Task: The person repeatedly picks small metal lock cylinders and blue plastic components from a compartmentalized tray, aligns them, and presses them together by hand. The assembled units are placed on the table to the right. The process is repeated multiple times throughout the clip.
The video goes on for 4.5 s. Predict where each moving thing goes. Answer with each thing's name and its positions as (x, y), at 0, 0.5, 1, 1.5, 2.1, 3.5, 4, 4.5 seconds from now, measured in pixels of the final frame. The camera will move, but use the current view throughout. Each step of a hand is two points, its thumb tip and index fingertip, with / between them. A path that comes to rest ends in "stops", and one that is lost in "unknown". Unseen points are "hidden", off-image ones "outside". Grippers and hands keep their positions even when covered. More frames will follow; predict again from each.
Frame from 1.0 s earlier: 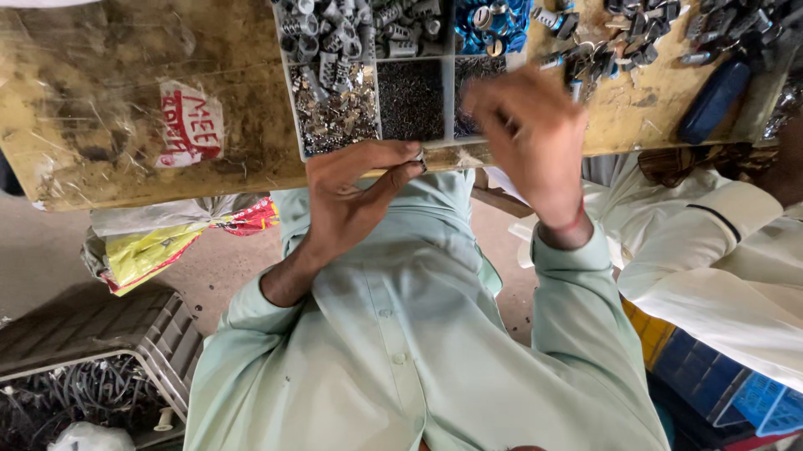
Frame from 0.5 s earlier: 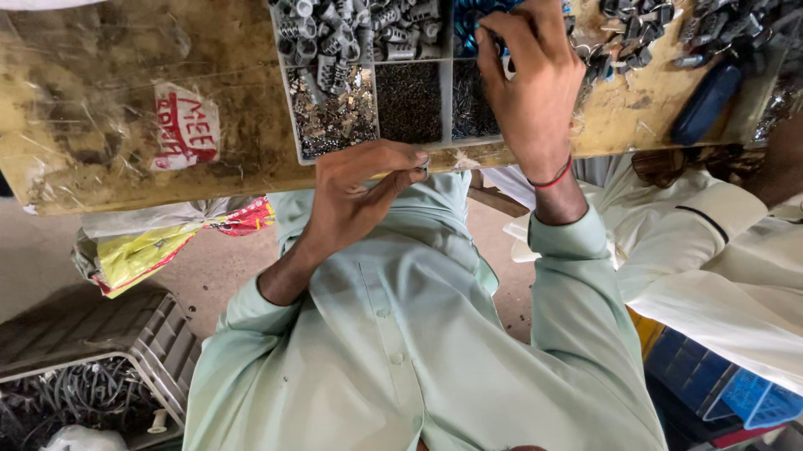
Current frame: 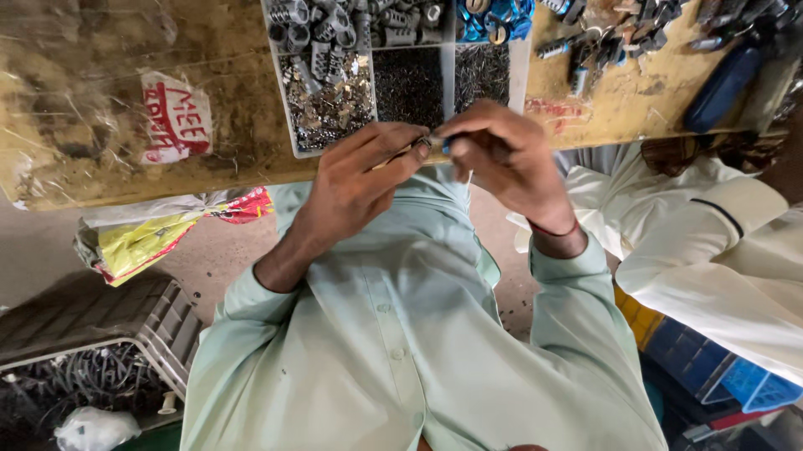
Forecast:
small metal lock cylinder: (423, 144) (412, 172) (395, 179) (378, 187) (362, 209) (314, 230) (353, 190) (392, 126)
round blue plastic cap: (447, 147) (419, 170) (403, 179) (386, 188) (373, 209) (325, 228) (365, 191) (404, 128)
left hand: (403, 170)/(422, 150) (398, 183)/(409, 170) (436, 206)/(443, 185) (391, 189)/(383, 175) (377, 212)/(366, 202) (334, 231)/(314, 221) (367, 189)/(361, 178) (401, 134)/(406, 114)
right hand: (459, 141)/(454, 131) (431, 169)/(425, 142) (447, 191)/(462, 163) (391, 166)/(379, 140) (356, 138)/(349, 117) (339, 175)/(329, 151) (470, 206)/(473, 201) (554, 42)/(553, 43)

